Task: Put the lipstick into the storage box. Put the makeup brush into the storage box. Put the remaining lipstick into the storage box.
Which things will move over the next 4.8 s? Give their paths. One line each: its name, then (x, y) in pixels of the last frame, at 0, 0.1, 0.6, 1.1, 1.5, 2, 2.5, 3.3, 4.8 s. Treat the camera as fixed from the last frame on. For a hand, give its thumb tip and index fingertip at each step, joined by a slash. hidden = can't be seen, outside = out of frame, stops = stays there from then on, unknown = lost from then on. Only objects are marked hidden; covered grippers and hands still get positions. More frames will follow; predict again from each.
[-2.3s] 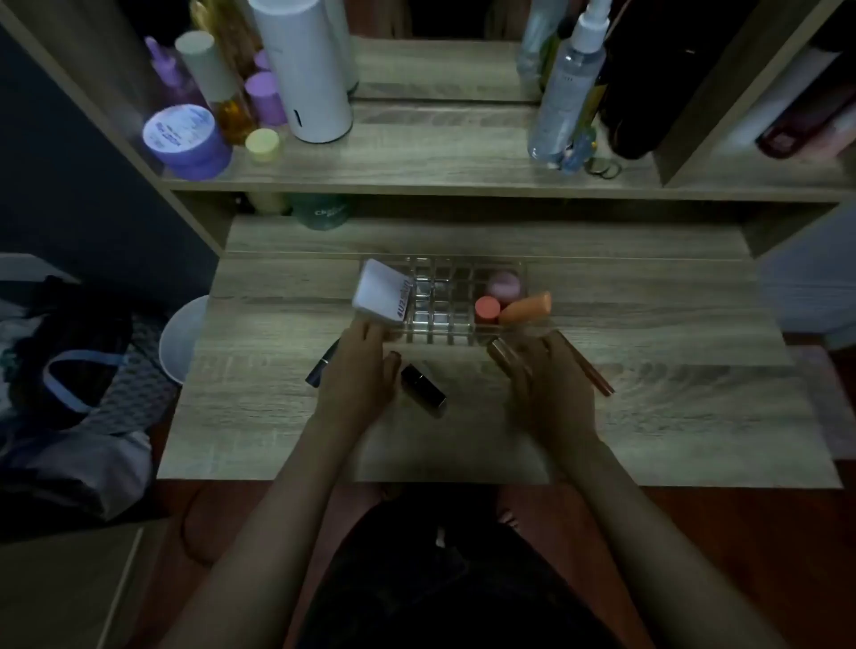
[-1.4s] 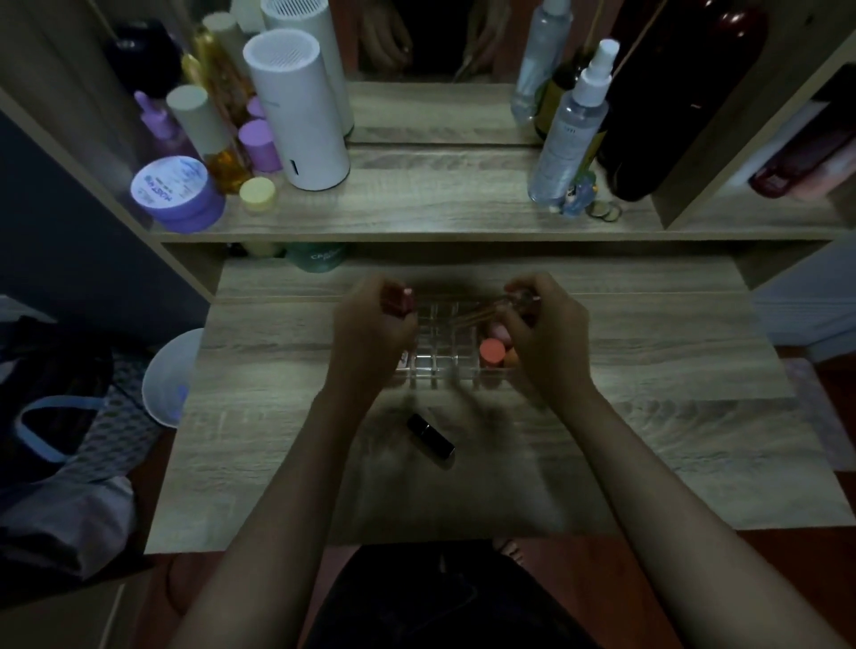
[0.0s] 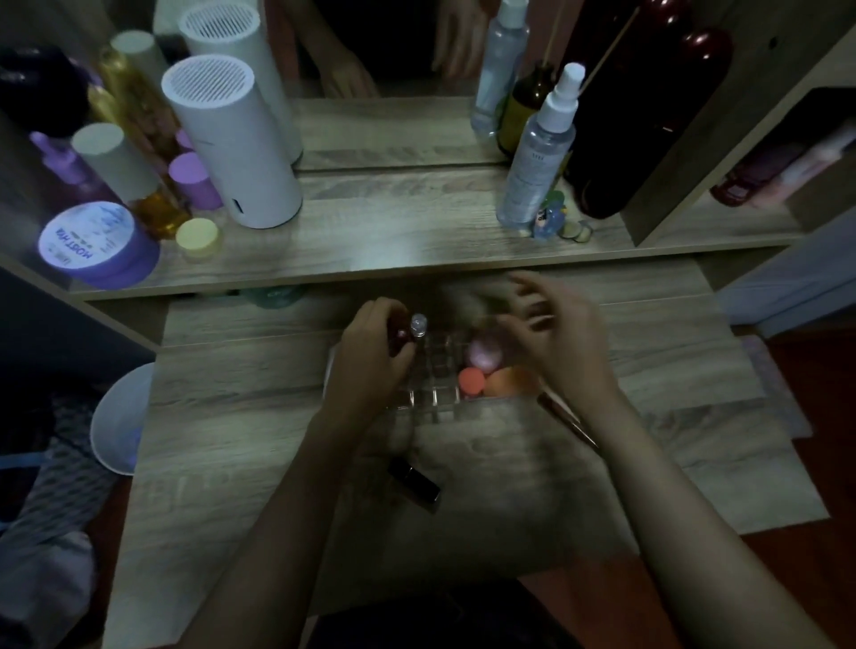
copper makeup brush: (568, 422) (568, 422) (586, 394) (481, 323) (457, 336) (456, 341) stops
rounded black lipstick with silver band: hidden hidden hidden hidden (301, 465) (317, 449) (354, 384) (394, 364) hidden
square black lipstick: (415, 480) (415, 480) (415, 480) (415, 480) (415, 480) (415, 480) (412, 478) (431, 388) (419, 366)
left hand: (412, 340)/(407, 314) (418, 336)/(416, 305) (418, 332)/(420, 313) (342, 401)/(318, 361) (306, 484)/(287, 443) (327, 462)/(319, 434) (373, 383)/(364, 359) (396, 376)/(395, 354) (422, 335)/(422, 307)
right hand: (499, 319)/(507, 275) (582, 333)/(588, 310) (608, 413)/(609, 408) (493, 326)/(481, 316) (466, 346)/(462, 313) (459, 360)/(472, 298) (411, 492)/(408, 453) (441, 405)/(433, 379) (462, 348)/(462, 326)

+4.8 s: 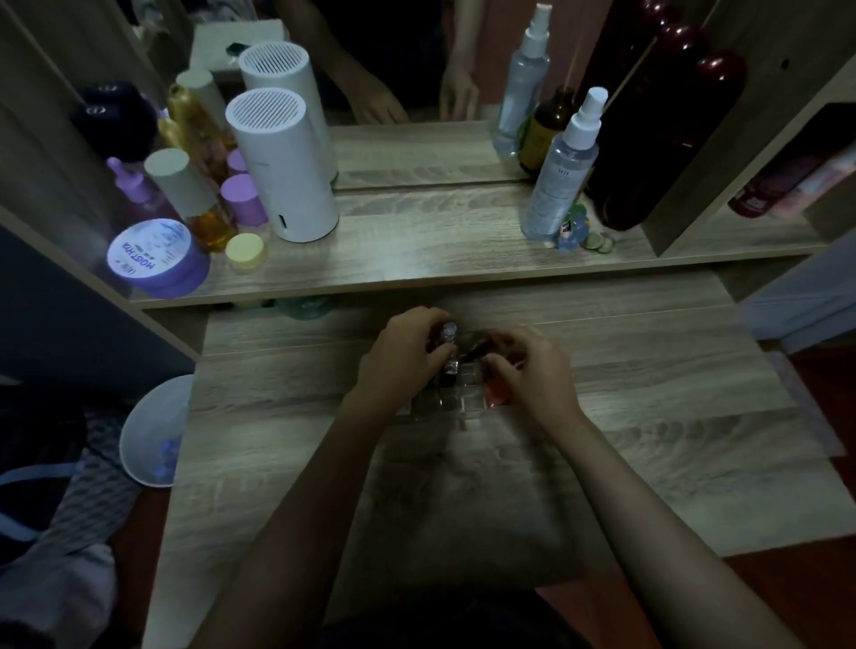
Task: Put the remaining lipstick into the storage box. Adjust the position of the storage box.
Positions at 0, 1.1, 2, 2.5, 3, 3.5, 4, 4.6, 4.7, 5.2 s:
slim rose-pink lipstick: hidden (425, 343) (426, 345) (427, 346) (429, 344) (426, 345) (426, 345) (427, 345) (427, 345) (498, 342)
silver-capped lip gloss tube: (448, 335) (448, 335) (448, 335) (448, 335) (451, 333) (451, 339) (451, 339) (451, 337) (451, 337) (524, 336)
copper makeup brush: (477, 349) (479, 337) (475, 337) (472, 336) (471, 341) (471, 345) (471, 345) (474, 344) (474, 343) (546, 344)
rounded black lipstick with silver band: hidden hidden (425, 371) (427, 373) (427, 373) (427, 373) (427, 373) (429, 373) (430, 372) (503, 371)
square black lipstick: (449, 373) (449, 373) (446, 371) (448, 371) (448, 371) (448, 371) (448, 371) (449, 371) (449, 371) (522, 371)
clear acrylic storage box: (451, 384) (451, 384) (451, 384) (451, 384) (451, 384) (451, 384) (451, 384) (447, 383) (445, 382) (510, 384)
left hand: (452, 342)/(451, 315) (444, 339)/(440, 295) (431, 376)/(429, 360) (417, 346)/(409, 321) (426, 343)/(427, 326) (417, 339)/(414, 318) (283, 383)/(337, 396) (287, 383)/(357, 403) (292, 381)/(360, 402) (380, 374)/(429, 397)
right hand: (491, 355)/(490, 333) (478, 340)/(483, 314) (454, 376)/(452, 359) (462, 353)/(469, 345) (450, 333)/(457, 323) (472, 324)/(484, 283) (621, 341)/(554, 360) (615, 351)/(542, 376) (614, 353)/(540, 378) (692, 358)/(606, 380)

